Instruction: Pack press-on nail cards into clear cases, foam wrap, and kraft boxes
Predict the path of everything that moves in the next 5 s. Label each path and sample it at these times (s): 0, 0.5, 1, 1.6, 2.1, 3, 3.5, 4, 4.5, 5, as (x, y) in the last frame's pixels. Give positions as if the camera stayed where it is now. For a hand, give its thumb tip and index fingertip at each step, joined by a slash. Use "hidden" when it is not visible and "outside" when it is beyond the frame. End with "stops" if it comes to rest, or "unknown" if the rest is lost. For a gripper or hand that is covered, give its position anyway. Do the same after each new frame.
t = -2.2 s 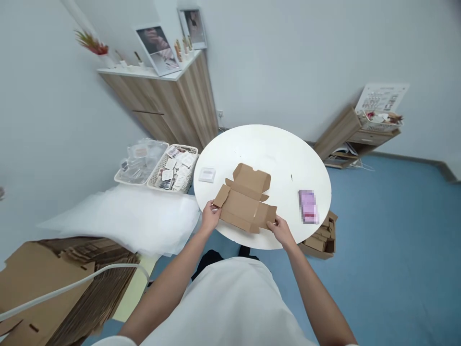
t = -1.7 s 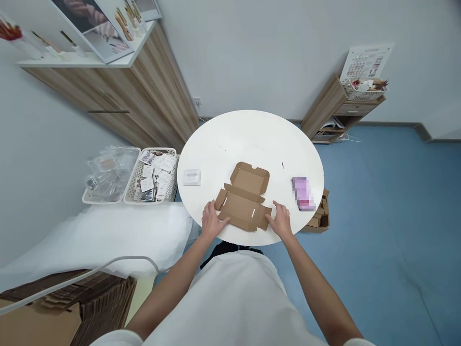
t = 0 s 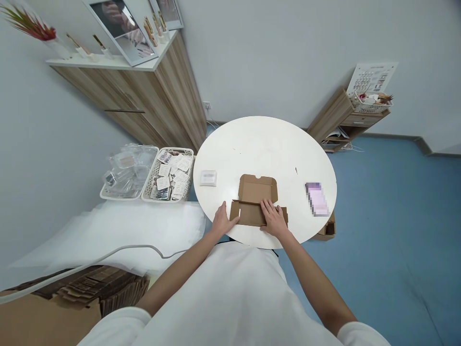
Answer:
kraft cardboard mailer box: (256, 203) (255, 204) (255, 204) (254, 205) (255, 206) (252, 204) (253, 201) (254, 202) (259, 200) (265, 194)
left hand: (238, 218)/(225, 202) (228, 212)/(228, 204) (239, 211)/(237, 207) (239, 212)/(238, 210) (237, 211)/(236, 210) (244, 230)/(241, 199) (247, 235)/(241, 200) (249, 235)/(244, 201) (254, 224)/(243, 199) (248, 213)/(247, 206)
right hand: (261, 227)/(261, 203) (261, 228)/(260, 203) (260, 228)/(258, 203) (259, 234)/(256, 207) (257, 238)/(255, 218) (267, 222)/(273, 207) (276, 218)/(275, 212) (271, 218)/(272, 216) (275, 215)/(278, 215) (282, 214)/(282, 215)

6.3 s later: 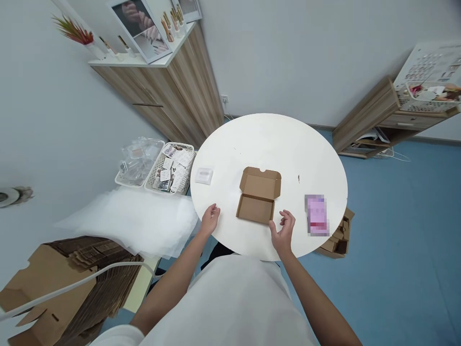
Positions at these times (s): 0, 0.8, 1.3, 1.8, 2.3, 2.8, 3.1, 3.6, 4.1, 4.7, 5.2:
kraft cardboard mailer box: (258, 196) (258, 196) (258, 196) (258, 196) (258, 196) (258, 196) (258, 196) (257, 196) (259, 195) (256, 206) (255, 209)
foam-wrapped nail case: (204, 176) (202, 174) (202, 176) (229, 191) (257, 205) (256, 211) stops
left hand: (218, 209)/(216, 204) (197, 179)/(195, 172) (198, 181)/(199, 173) (223, 197)/(224, 185) (249, 211)/(251, 198) (248, 219)/(251, 209) (248, 215)/(251, 207) (240, 185)/(242, 188) (239, 189)/(245, 188) (234, 198)/(240, 194) (234, 194)/(242, 196)
right hand: (271, 221)/(279, 213) (209, 180)/(214, 176) (209, 183)/(213, 175) (237, 200)/(241, 190) (264, 214)/(266, 204) (263, 219)/(260, 213) (267, 218)/(264, 210) (280, 190)/(275, 191) (278, 201)/(276, 191) (278, 217)/(275, 200) (282, 218)/(275, 202)

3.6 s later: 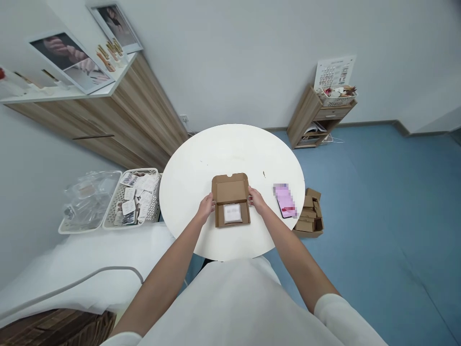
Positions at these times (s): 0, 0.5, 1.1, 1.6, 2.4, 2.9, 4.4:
kraft cardboard mailer box: (231, 200) (232, 199) (232, 210) (231, 212) (233, 215) (232, 214) (220, 221)
left hand: (212, 193)/(215, 196) (212, 198)/(218, 196) (209, 208)/(214, 203) (207, 204)/(216, 204) (218, 224)/(214, 213) (219, 226)/(216, 217) (206, 221)/(206, 213)
right hand: (249, 188)/(246, 191) (249, 198)/(246, 190) (253, 212)/(247, 199) (256, 212)/(246, 200) (249, 220)/(250, 212) (249, 221)/(250, 213) (236, 218)/(236, 226)

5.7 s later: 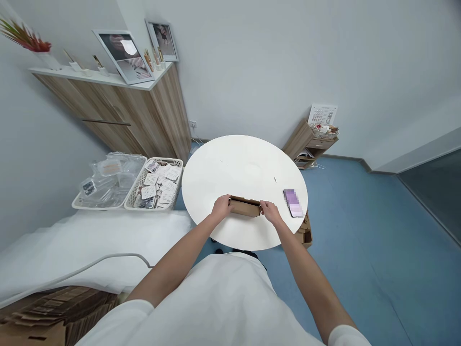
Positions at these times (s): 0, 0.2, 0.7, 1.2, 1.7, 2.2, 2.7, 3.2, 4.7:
kraft cardboard mailer box: (245, 207) (245, 207) (244, 209) (244, 209) (248, 218) (249, 221) (248, 222) (279, 215) hidden
left hand: (232, 207)/(232, 202) (232, 207)/(233, 199) (233, 208)/(233, 199) (230, 208)/(230, 201) (235, 227)/(234, 222) (238, 227)/(232, 219) (237, 227)/(233, 219) (271, 222)/(264, 212) (297, 226)/(288, 222)
right hand: (261, 202)/(260, 210) (261, 203)/(259, 209) (259, 211)/(258, 205) (259, 216)/(260, 208) (259, 229)/(262, 225) (267, 225)/(267, 224) (260, 228)/(264, 225) (294, 227)/(293, 221) (316, 222)/(310, 218)

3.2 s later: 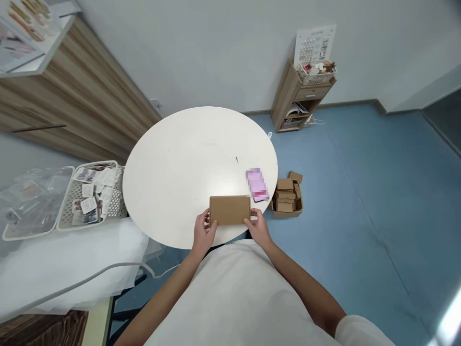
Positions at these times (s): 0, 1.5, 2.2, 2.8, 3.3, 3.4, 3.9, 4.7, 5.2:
press-on nail card: hidden hidden hidden hidden (95, 213) (95, 213) (106, 209) (81, 203) (154, 209)
left hand: (216, 221)/(211, 209) (251, 219)/(246, 212) (199, 232)/(200, 224) (159, 262)/(159, 252) (109, 245)/(111, 237) (98, 237)/(98, 230) (105, 215)/(101, 212) (76, 211)/(71, 207) (148, 220)/(155, 215)
right hand: (247, 220)/(250, 212) (279, 208)/(274, 203) (243, 203)/(247, 194) (176, 249)/(173, 250) (139, 233)/(137, 232) (123, 227)/(122, 225) (112, 207)/(108, 202) (86, 199)/(91, 198) (159, 205)/(163, 203)

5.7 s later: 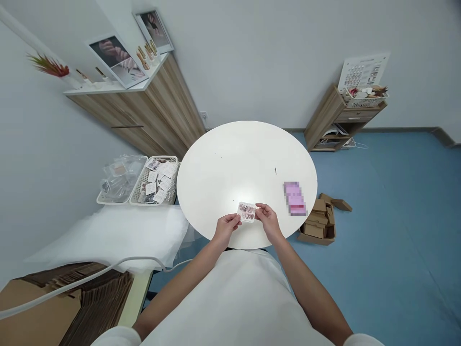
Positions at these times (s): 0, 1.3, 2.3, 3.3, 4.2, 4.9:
press-on nail card: (246, 212) (234, 220) (232, 221) (234, 222) (228, 210) (195, 199)
left hand: (240, 217)/(242, 217) (226, 217)/(231, 214) (225, 217)/(227, 218) (228, 233)/(230, 212) (224, 221)/(221, 204) (191, 207)/(191, 196)
right hand: (258, 210)/(256, 206) (244, 215)/(244, 215) (241, 216)/(242, 211) (241, 232)/(245, 213) (237, 218)/(234, 202) (201, 205)/(202, 192)

